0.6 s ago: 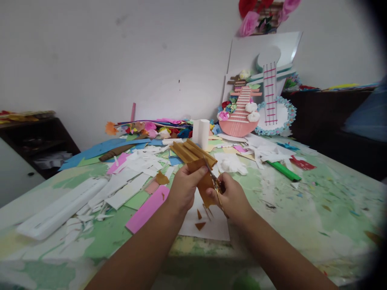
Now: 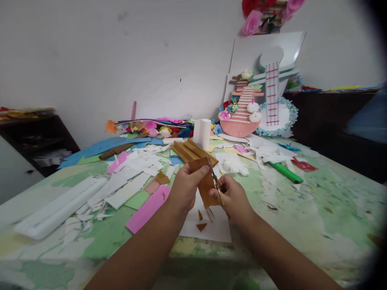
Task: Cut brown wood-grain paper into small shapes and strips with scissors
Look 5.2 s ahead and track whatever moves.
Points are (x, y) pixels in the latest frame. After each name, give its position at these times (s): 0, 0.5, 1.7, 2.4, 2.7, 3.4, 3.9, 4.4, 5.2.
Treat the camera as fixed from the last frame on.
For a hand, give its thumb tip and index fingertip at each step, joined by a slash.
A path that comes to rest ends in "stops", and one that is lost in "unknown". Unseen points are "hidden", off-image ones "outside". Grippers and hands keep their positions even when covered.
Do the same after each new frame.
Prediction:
gold-handled scissors: (216, 183) (231, 175) (226, 175) (224, 173) (222, 176) (230, 173) (215, 179) (219, 177) (219, 176)
brown wood-grain paper strip: (204, 181) (204, 177) (199, 196) (188, 160) (196, 164) (205, 185) (192, 178) (194, 181) (211, 194)
left hand: (208, 167)/(206, 162) (206, 166)/(208, 162) (210, 195)/(201, 183) (193, 159)/(189, 156) (199, 162)/(194, 156) (211, 177)/(213, 178) (192, 162)/(192, 160) (195, 165)/(193, 164) (211, 174)/(209, 172)
right hand: (208, 190)/(221, 191) (224, 176)/(225, 183) (218, 172)/(225, 180) (215, 176)/(223, 177) (210, 182)/(221, 176) (218, 176)/(227, 174) (213, 188)/(221, 177) (217, 183)/(225, 175) (221, 181)/(226, 176)

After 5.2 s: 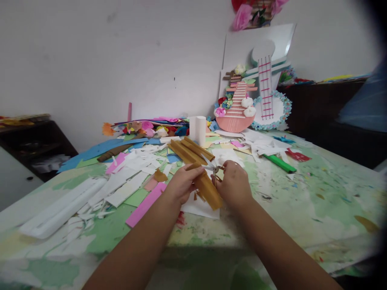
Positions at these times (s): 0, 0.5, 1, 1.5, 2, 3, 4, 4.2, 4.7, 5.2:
gold-handled scissors: (215, 170) (217, 170) (216, 171) (215, 177) (214, 176) (221, 172) (221, 175) (221, 175) (225, 171) (224, 174)
brown wood-grain paper strip: (206, 187) (198, 190) (199, 194) (199, 194) (196, 195) (201, 188) (201, 200) (203, 199) (204, 194) (204, 201)
left hand: (205, 168)/(204, 166) (202, 164)/(203, 165) (200, 166)/(200, 169) (201, 171)/(202, 171) (198, 171)/(199, 171) (207, 167)/(205, 168) (210, 173)/(208, 177) (210, 173)/(209, 173) (215, 181)/(215, 179) (217, 182)/(219, 185)
right hand: (217, 175)/(221, 169) (218, 173)/(224, 167) (216, 176)/(222, 170) (213, 183)/(216, 177) (213, 184)/(219, 182) (224, 177)/(227, 174) (218, 182)/(225, 174) (219, 181)/(226, 174) (223, 177)/(231, 172) (222, 181)/(228, 175)

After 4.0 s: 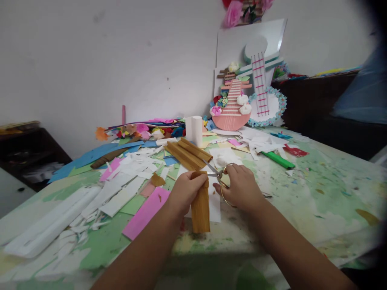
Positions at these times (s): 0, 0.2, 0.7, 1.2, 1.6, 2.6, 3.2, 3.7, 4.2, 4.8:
gold-handled scissors: (220, 176) (220, 176) (224, 171) (223, 175) (222, 174) (217, 181) (218, 180) (232, 175) stops
brown wood-grain paper strip: (200, 204) (202, 203) (203, 197) (203, 204) (203, 199) (196, 211) (196, 215) (200, 214) (197, 210) (195, 217)
left hand: (208, 175)/(206, 179) (209, 175)/(207, 175) (214, 184)/(214, 181) (216, 185)/(218, 187) (201, 168)/(210, 174) (211, 178)/(212, 182) (215, 185)/(215, 190) (219, 188)/(217, 193) (216, 188)/(215, 191) (211, 181)/(210, 181)
right hand: (217, 184)/(224, 175) (218, 182)/(224, 175) (222, 178)/(230, 172) (221, 182)/(227, 175) (221, 181)/(227, 173) (217, 185)/(228, 185) (218, 185)/(226, 186) (219, 182)/(225, 180) (220, 187)/(226, 182) (218, 186)/(220, 181)

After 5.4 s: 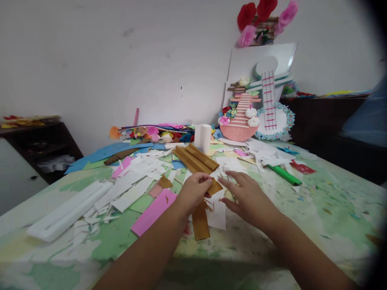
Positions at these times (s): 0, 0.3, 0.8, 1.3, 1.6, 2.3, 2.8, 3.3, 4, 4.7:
left hand: (213, 180)/(213, 181) (214, 176)/(211, 179) (217, 180)/(214, 183) (219, 181)/(218, 183) (222, 184)/(220, 186) (223, 187)/(221, 189) (224, 188)/(221, 190) (223, 189)/(223, 195) (222, 191)/(218, 193) (213, 186)/(215, 188)
right hand: (226, 197)/(220, 181) (216, 184)/(210, 184) (217, 180)/(217, 181) (219, 182)/(220, 182) (220, 184)/(221, 185) (220, 186)/(222, 187) (221, 186)/(224, 188) (221, 188)/(226, 189) (221, 188)/(224, 187) (221, 183)/(218, 177)

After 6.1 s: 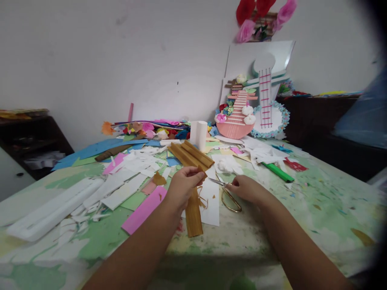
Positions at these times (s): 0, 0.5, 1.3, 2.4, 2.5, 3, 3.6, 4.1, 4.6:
gold-handled scissors: (226, 188) (228, 185) (225, 186) (222, 185) (222, 184) (227, 174) (223, 183) (221, 184) (220, 184)
small brown paper piece: (201, 174) (199, 174) (205, 176) (208, 182) (207, 182) (206, 180) (203, 176) (199, 175) (199, 175)
left hand: (206, 173)/(200, 171) (205, 171)/(199, 171) (210, 176)/(209, 175) (210, 174)/(209, 182) (210, 173)/(209, 182) (207, 172)/(208, 178) (205, 171)/(200, 169) (201, 167)/(195, 165) (200, 166)/(194, 162)
right hand: (228, 188)/(234, 192) (229, 188)/(234, 192) (215, 197)/(219, 192) (214, 201)/(222, 198) (214, 200)/(223, 199) (218, 191)/(225, 191) (215, 201)/(220, 193) (213, 200)/(217, 194) (213, 197)/(222, 195)

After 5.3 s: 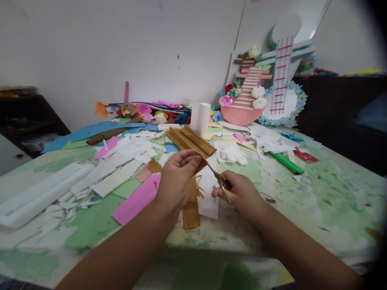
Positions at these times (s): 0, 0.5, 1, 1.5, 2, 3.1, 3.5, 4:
gold-handled scissors: (221, 180) (233, 171) (239, 165) (247, 165) (239, 167) (221, 179) stops
small brown paper piece: (200, 164) (207, 167) (214, 170) (220, 172) (217, 171) (207, 170) stops
left hand: (202, 156)/(195, 152) (209, 171)/(213, 162) (222, 201)/(239, 193) (223, 177)/(220, 184) (219, 173)/(215, 176) (211, 165)/(206, 166) (212, 166)/(205, 168) (213, 167)/(208, 169)
right hand: (210, 188)/(223, 189) (222, 180)/(224, 181) (228, 180)/(230, 174) (225, 172)/(234, 168) (220, 178)/(224, 171) (213, 186)/(220, 185) (212, 186)/(222, 187) (212, 186)/(224, 189)

